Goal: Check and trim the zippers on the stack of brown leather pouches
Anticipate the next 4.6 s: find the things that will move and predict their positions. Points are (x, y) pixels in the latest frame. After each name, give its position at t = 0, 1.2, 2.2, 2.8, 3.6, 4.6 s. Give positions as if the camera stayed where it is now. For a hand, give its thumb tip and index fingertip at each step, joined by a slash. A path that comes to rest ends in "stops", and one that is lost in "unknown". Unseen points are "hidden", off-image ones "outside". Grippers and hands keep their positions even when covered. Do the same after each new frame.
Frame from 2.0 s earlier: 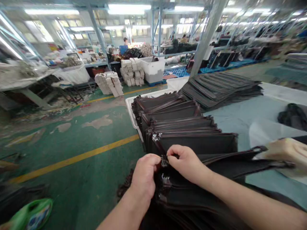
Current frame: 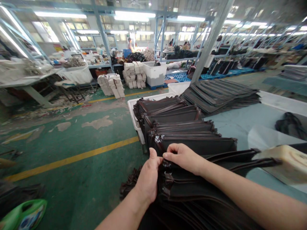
dark brown leather pouch: (213, 160) (224, 163) stops
dark brown leather pouch: (199, 147) (202, 147) (206, 148) (209, 149) (208, 147) (208, 155)
left hand: (156, 151)/(173, 164) (161, 151)/(160, 151) (168, 151)/(171, 153) (166, 150)/(166, 154) (168, 151)/(168, 154) (168, 154)/(169, 154)
right hand: (165, 157)/(170, 161) (165, 153)/(168, 152) (168, 158)/(168, 161) (168, 160)/(167, 162) (169, 160)/(167, 162) (169, 155)/(168, 156)

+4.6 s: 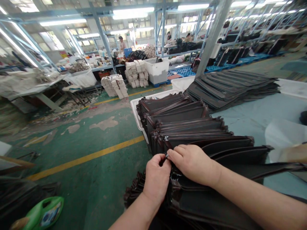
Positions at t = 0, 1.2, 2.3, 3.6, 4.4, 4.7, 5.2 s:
dark brown leather pouch: (218, 157) (225, 159) (232, 160) (232, 160) (232, 160) hidden hidden
left hand: (171, 157)/(173, 157) (177, 154)/(176, 166) (163, 145)/(162, 139) (174, 140)/(176, 153) (181, 158)/(179, 158) (169, 158)/(172, 153) (163, 156)/(161, 152)
right hand: (172, 159)/(172, 159) (178, 139)/(176, 142) (178, 154)/(180, 156) (177, 157)/(180, 162) (172, 148)/(177, 156) (172, 145)/(174, 145) (172, 148)/(173, 147)

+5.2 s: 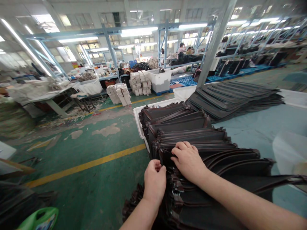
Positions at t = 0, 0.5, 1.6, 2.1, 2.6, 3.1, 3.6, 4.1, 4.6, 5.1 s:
dark brown leather pouch: (206, 151) (215, 157) (215, 156) (214, 156) (210, 156) (212, 156) hidden hidden hidden hidden
left hand: (164, 166)/(162, 162) (171, 157)/(172, 159) (167, 152)/(170, 160) (170, 159)/(174, 158) (158, 159)/(160, 159) (159, 161)/(158, 158) (161, 157)/(165, 151) (156, 157)/(159, 157) (160, 166)/(161, 160) (165, 159)/(167, 164)
right hand: (173, 158)/(174, 157) (172, 167)/(172, 167) (172, 170)/(171, 167) (171, 154)/(171, 152) (169, 153)/(169, 149) (170, 153)/(168, 152) (170, 153)/(170, 153) (170, 158)/(170, 162) (172, 163)/(166, 170) (164, 161)/(175, 167)

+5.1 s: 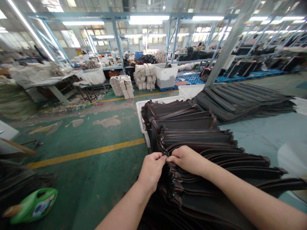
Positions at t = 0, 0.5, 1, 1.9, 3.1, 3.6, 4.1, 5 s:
dark brown leather pouch: hidden hidden hidden hidden (203, 145) (204, 148) (208, 149) (194, 153)
right hand: (168, 158)/(179, 166) (174, 141)/(178, 159) (171, 150)/(174, 160) (171, 158)/(178, 168) (173, 149)/(168, 145) (173, 152)/(170, 150) (172, 158)/(173, 160) (165, 126)/(162, 128)

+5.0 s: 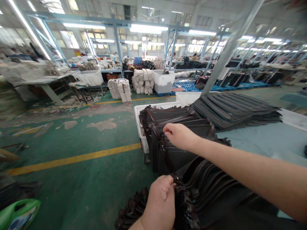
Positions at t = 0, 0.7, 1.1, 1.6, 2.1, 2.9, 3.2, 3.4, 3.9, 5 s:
dark brown leather pouch: (201, 164) (211, 159) hidden hidden hidden hidden hidden hidden hidden hidden
dark brown leather pouch: hidden (205, 149) (209, 153) (211, 154) (212, 154) (213, 154) (212, 155) (216, 159) (217, 162) (209, 168)
left hand: (177, 185)/(186, 191) (167, 161)/(167, 161) (175, 158)/(172, 162) (180, 155)/(177, 161) (174, 155)/(173, 159) (176, 159)/(176, 162) (179, 165)/(180, 160) (179, 163)/(181, 159) (183, 163)/(184, 162) (178, 167)/(178, 178)
right hand: (169, 133)/(166, 136) (173, 154)/(173, 149) (176, 153)/(177, 156) (177, 162)/(177, 163) (177, 165)/(178, 167) (177, 165)/(179, 167) (177, 165)/(178, 167) (177, 153)/(178, 155) (174, 146)/(178, 154) (177, 143)/(171, 142)

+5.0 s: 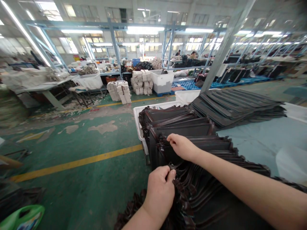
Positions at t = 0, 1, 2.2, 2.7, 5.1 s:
dark brown leather pouch: (206, 170) (213, 157) hidden hidden hidden
dark brown leather pouch: hidden (204, 148) (209, 152) (208, 151) (211, 155)
left hand: (174, 170)/(175, 181) (171, 151)/(170, 155) (172, 149)/(171, 154) (174, 157)/(173, 157) (177, 163)/(177, 163)
right hand: (174, 144)/(168, 144) (173, 155)/(172, 150) (174, 165)/(174, 162) (173, 159)/(173, 160) (198, 152)/(205, 159)

